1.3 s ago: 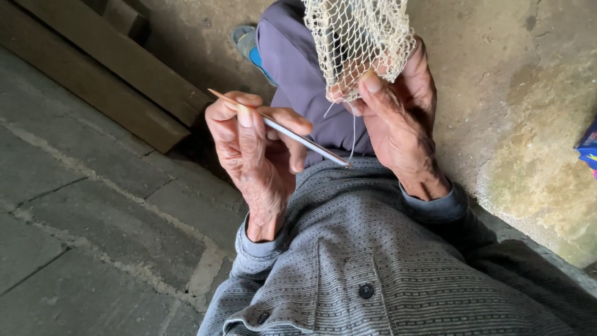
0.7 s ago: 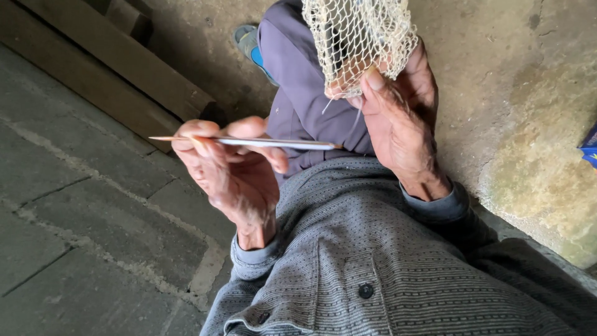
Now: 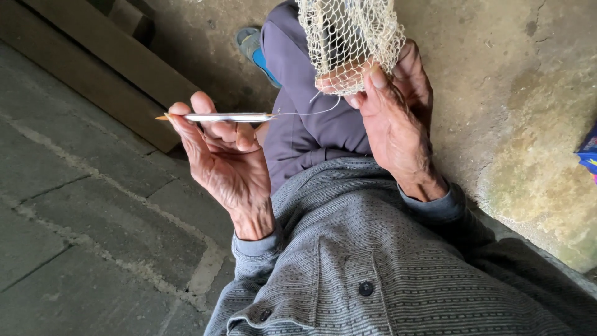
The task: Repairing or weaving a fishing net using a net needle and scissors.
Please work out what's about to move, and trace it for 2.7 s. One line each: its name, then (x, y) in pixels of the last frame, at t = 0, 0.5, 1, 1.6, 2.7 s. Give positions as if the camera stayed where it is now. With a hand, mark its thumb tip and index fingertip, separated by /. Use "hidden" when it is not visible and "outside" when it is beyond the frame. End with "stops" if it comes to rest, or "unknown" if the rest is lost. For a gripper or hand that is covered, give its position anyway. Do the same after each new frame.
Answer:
wooden net needle wound with white thread: (219, 118) (214, 119) (240, 100) (253, 86) (252, 81)
cream mesh fishing net: (351, 42) (359, 42) (364, 40) (363, 41) (360, 46)
left hand: (177, 130)/(182, 108) (178, 130)/(178, 110) (190, 122)/(194, 97) (198, 110)/(206, 83) (197, 103)/(208, 77)
right hand: (377, 81)/(403, 43) (384, 92)/(397, 93) (349, 102)/(402, 23) (337, 99)/(398, 25) (336, 101)/(383, 27)

